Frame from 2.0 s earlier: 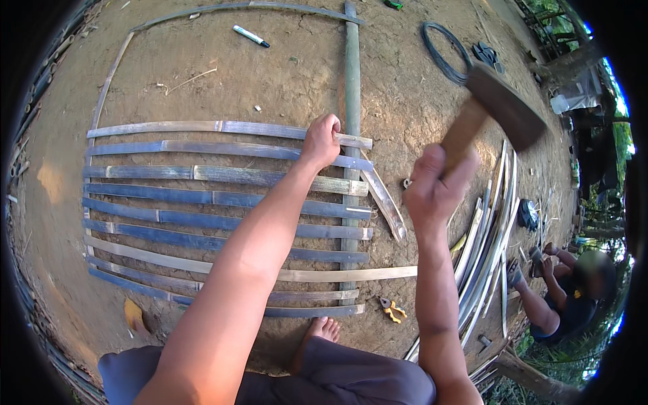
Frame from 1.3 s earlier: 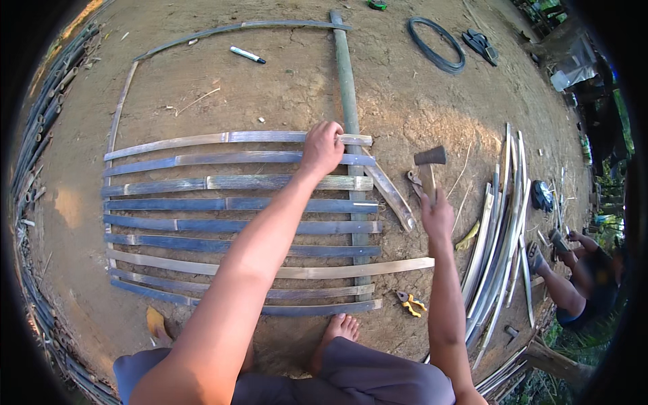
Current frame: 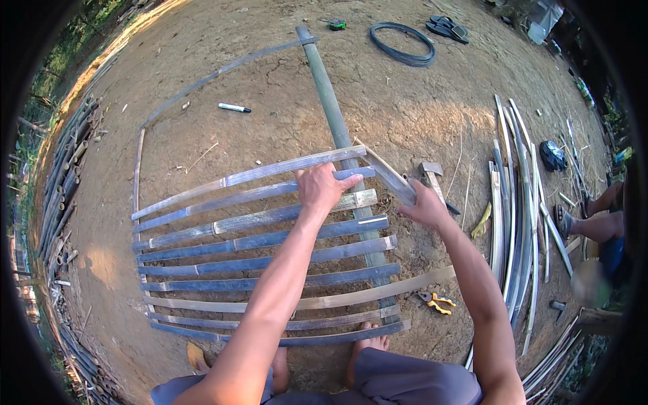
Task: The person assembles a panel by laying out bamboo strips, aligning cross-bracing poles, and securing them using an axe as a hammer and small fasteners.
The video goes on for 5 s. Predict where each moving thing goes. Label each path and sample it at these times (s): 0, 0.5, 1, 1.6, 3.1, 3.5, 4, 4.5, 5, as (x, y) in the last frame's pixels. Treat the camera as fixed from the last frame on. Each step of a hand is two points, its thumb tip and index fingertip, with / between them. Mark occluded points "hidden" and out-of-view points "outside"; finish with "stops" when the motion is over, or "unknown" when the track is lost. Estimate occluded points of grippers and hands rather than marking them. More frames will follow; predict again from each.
short split bamboo piece: (387, 173) (354, 149) (360, 143) (365, 171) (383, 200) stops
dark bamboo strip: hidden hidden hidden hidden (520, 278) (520, 278) (520, 278) (522, 290) (513, 276)
wide grey bamboo strip: hidden hidden hidden hidden (514, 255) (525, 277) (527, 278) (527, 250) (527, 250)
bamboo slat panel: (248, 241) (248, 246) (252, 247) (247, 248) (258, 231) stops
left hand: (362, 179)/(332, 182) (356, 187)/(335, 188) (356, 188)/(336, 189) (353, 186)/(332, 187) (216, 215)/(215, 199) (217, 262)/(217, 249) (216, 270)/(216, 257) (222, 281)/(222, 268) (228, 287)/(226, 275)
right hand: (403, 206)/(409, 188) (386, 168)/(380, 145) (389, 163)/(388, 142) (383, 192)/(385, 171) (498, 285)/(495, 284) (515, 273)/(514, 264) (506, 302)/(519, 292) (490, 314)/(502, 305) (495, 286)/(503, 284)

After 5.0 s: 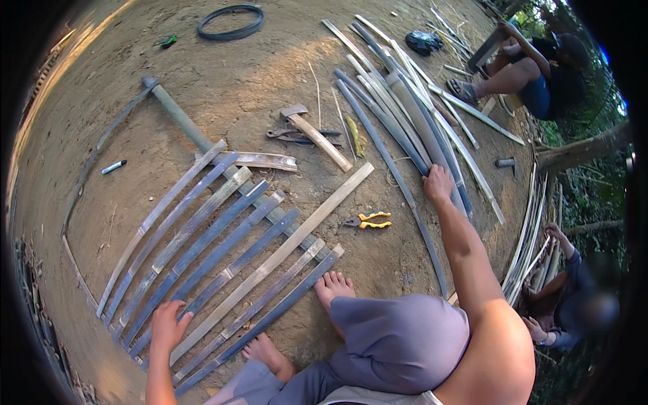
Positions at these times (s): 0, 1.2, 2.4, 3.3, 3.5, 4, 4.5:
dark bamboo strip: (415, 154) (232, 162) (161, 252) (116, 236) stops
left hand: (189, 317)/(182, 307) (217, 275)/(216, 265) (162, 281)/(149, 275) (131, 287)/(112, 291) (129, 285)/(112, 287) unknown
right hand: (426, 176)/(433, 171) (236, 155)/(232, 164) (312, 129)/(287, 97) (157, 190)/(152, 175) (161, 189)/(153, 177) (168, 187)/(159, 177) (167, 193)/(166, 180)

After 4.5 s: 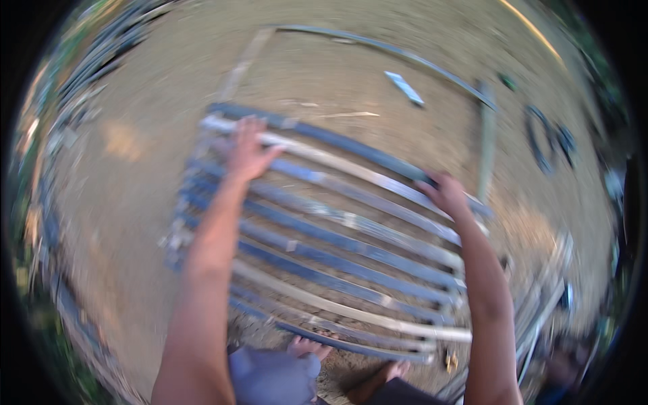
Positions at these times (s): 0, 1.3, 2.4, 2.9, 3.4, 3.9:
dark bamboo strip: (349, 145) (371, 49) (352, 150) (375, 155) (354, 148) (354, 148)
left hand: (274, 148)/(255, 120) (372, 95)/(343, 102) (301, 147)/(286, 120) stops
right hand: (416, 183)/(420, 169) (481, 209)/(524, 171) (432, 195)/(427, 172) (431, 185)/(431, 167) (485, 198)/(489, 197) (487, 205)/(491, 201)

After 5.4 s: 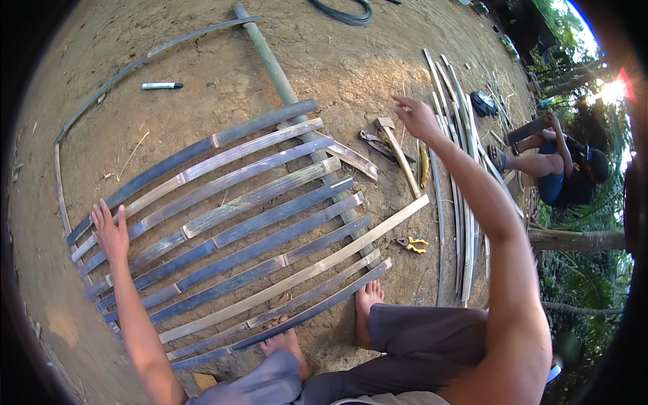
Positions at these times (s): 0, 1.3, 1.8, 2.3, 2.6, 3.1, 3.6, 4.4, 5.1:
short split bamboo piece: (344, 153) (329, 143) (325, 137) stops
left hand: (122, 207)/(102, 197) (293, 157)/(291, 145) (292, 157)/(290, 142) (325, 171)/(322, 154) (356, 201)/(356, 188) (359, 201)/(357, 189) (286, 111)/(283, 99) (290, 116)/(289, 108) (292, 112)/(288, 107)
right hand: (397, 111)/(394, 100) (354, 167)/(351, 151) (351, 161)/(351, 142) (434, 213)/(436, 204) (436, 279)/(436, 274) (416, 299)/(417, 298) (437, 283)/(439, 283) (306, 104)/(306, 100) (301, 108)/(300, 106)

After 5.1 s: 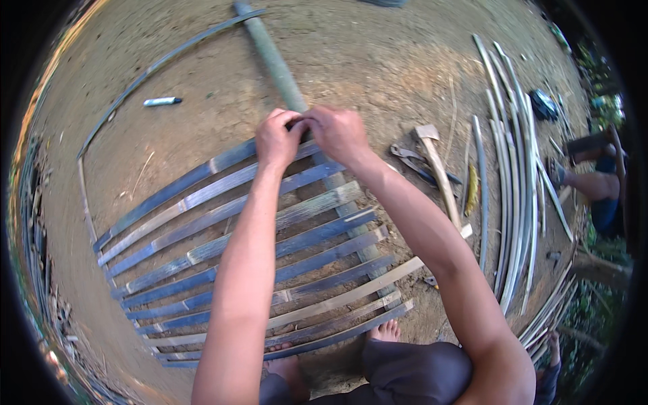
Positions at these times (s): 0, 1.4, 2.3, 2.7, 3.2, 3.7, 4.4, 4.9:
axe with wooden handle: (439, 172) (332, 129) (330, 122) (322, 132) (316, 122) (381, 117) (385, 106) (385, 106)
left hand: (302, 124)/(297, 118) (305, 124)/(300, 122) (304, 124)/(298, 122) (298, 129)/(288, 114) (296, 135)/(292, 120) (300, 134)/(294, 119) (296, 138)/(291, 122) (294, 136)/(289, 121)
right hand: (308, 121)/(306, 119) (344, 156)/(345, 125) (343, 148)/(347, 119) (345, 152)/(346, 124) (345, 141)/(349, 109) (387, 118)/(393, 106) (289, 65)/(291, 62) (301, 64)/(301, 62)

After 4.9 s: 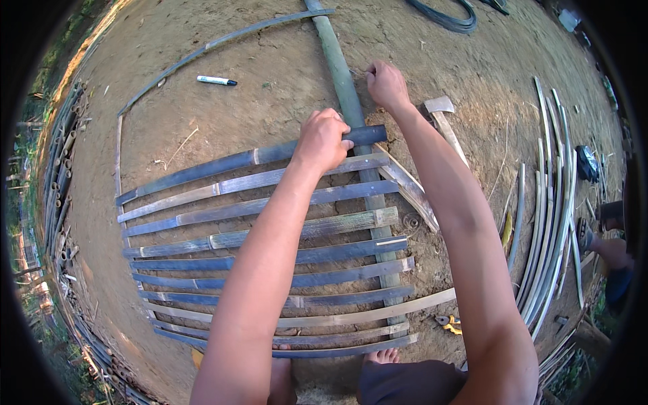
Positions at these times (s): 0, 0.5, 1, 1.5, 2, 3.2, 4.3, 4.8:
axe with wooden handle: (449, 134) (449, 134) (449, 134) (449, 134) (449, 134) (398, 165) (395, 148) (394, 160)
left hand: (349, 146)/(347, 129) (356, 147)/(347, 131) (357, 147)/(357, 130) (359, 144)/(357, 130) (362, 143)/(356, 131) (365, 137)/(360, 137) (364, 139)/(359, 134) (352, 142)/(351, 126)
right hand: (369, 74)/(369, 71) (360, 72)/(362, 70) (374, 120)/(372, 111) (368, 132)/(367, 127) (370, 134)/(368, 128) (413, 192)/(420, 170) (413, 185)/(420, 160) (415, 191)/(421, 167)

